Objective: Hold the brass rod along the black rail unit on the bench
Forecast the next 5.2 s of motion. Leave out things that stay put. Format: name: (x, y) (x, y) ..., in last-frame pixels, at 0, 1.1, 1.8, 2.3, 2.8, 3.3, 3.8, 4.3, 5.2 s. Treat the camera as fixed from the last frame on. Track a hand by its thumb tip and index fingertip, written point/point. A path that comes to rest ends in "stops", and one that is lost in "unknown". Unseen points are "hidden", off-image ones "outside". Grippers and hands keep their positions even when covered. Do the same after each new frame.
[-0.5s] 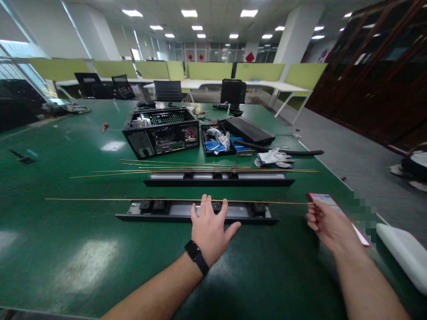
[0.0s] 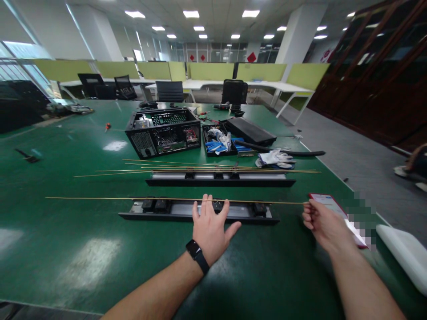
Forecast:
long thin brass rod: (189, 200) (195, 198) (194, 198) (193, 199) (190, 199) (189, 199) (189, 198) (187, 198) (175, 199)
black slider block: (162, 205) (162, 206) (168, 206) (170, 207) (176, 206) stops
left hand: (237, 221)/(228, 201) (189, 225)/(179, 207) (183, 221)/(177, 207) (185, 222)/(181, 207) (195, 232)/(193, 214) (217, 243)/(212, 216) (239, 235)/(229, 205) (240, 221)/(227, 199) (239, 222)/(228, 200)
right hand: (306, 199)/(306, 204) (306, 200)/(306, 204) (305, 199)/(308, 204) (306, 200)/(307, 204) (306, 198)/(308, 204) (306, 198)/(308, 204) (306, 199)/(306, 204) (306, 198)/(306, 203) (290, 197)/(292, 205)

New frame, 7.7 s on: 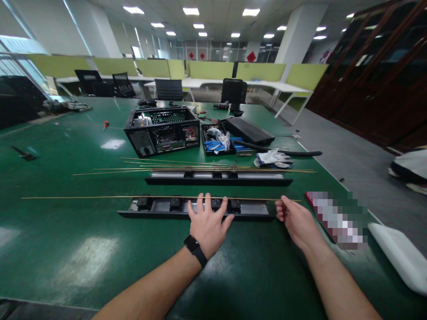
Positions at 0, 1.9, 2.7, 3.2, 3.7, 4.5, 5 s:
long thin brass rod: (167, 197) hidden (158, 197) (158, 197) (168, 197) (192, 196) (189, 197)
black slider block: (175, 204) (175, 204) (165, 204) stops

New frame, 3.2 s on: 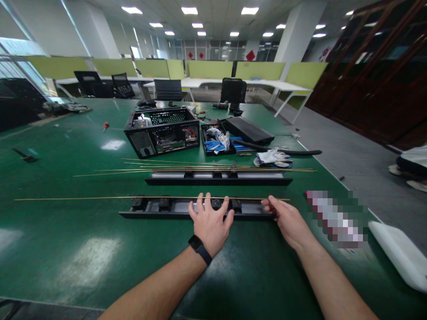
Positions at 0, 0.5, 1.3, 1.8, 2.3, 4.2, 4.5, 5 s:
long thin brass rod: (159, 197) (168, 197) (192, 197) (189, 197) (186, 197) (195, 197) (173, 198) (163, 197)
black slider block: (139, 204) (139, 204) (143, 204) (143, 204) (144, 204) (165, 204) stops
right hand: (269, 195)/(263, 201) (278, 194)/(275, 201) (303, 194)/(303, 199) unknown

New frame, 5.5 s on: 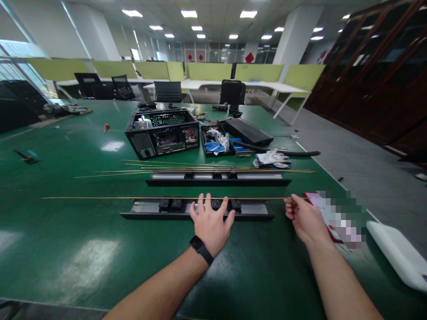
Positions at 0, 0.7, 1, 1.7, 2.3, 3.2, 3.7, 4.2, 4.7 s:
long thin brass rod: (182, 198) (203, 198) (194, 198) (166, 199) (164, 199) (199, 199) (177, 199) (154, 199) (167, 199)
black slider block: (165, 205) (165, 205) (165, 205) (158, 201) (156, 203) (170, 205) (168, 205) (157, 205) (158, 204)
right hand: (289, 194)/(288, 200) (309, 194)/(310, 198) unknown

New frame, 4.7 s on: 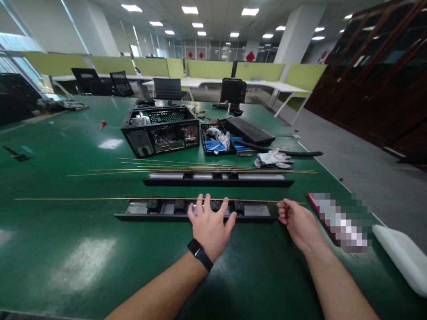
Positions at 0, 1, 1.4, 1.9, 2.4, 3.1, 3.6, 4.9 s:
long thin brass rod: (165, 199) (180, 198) (176, 198) (167, 198) stops
black slider block: (239, 208) (248, 208) stops
right hand: (281, 197)/(281, 203) (300, 198)/(302, 203) (293, 198)/(294, 203) (283, 195)/(278, 201) (272, 196)/(263, 202) (263, 202)/(257, 201) (252, 211)/(251, 206) (281, 196)/(278, 201)

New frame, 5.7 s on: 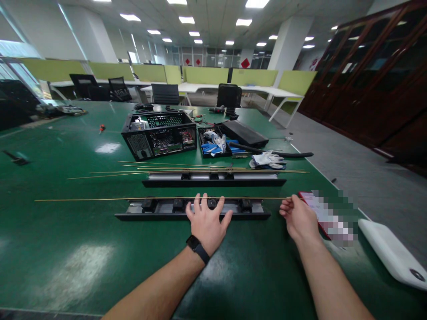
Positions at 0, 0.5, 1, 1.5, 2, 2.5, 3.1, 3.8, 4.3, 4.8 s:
long thin brass rod: (179, 199) (165, 199) (163, 199) (184, 199) (202, 199) (212, 200) (184, 199) (187, 198) stops
black slider block: (149, 206) (149, 206) (149, 206) (151, 206) (150, 207) (150, 207) (131, 206) (129, 206) (129, 207) (146, 207)
black slider block: (246, 205) (235, 205) (231, 206) stops
right hand: (289, 193)/(288, 199) (271, 193)/(269, 199) (269, 193)/(267, 199) (294, 195)/(294, 199) (314, 199)/(314, 201) (320, 199)/(322, 202) (293, 196)/(294, 201) (290, 196)/(291, 200) stops

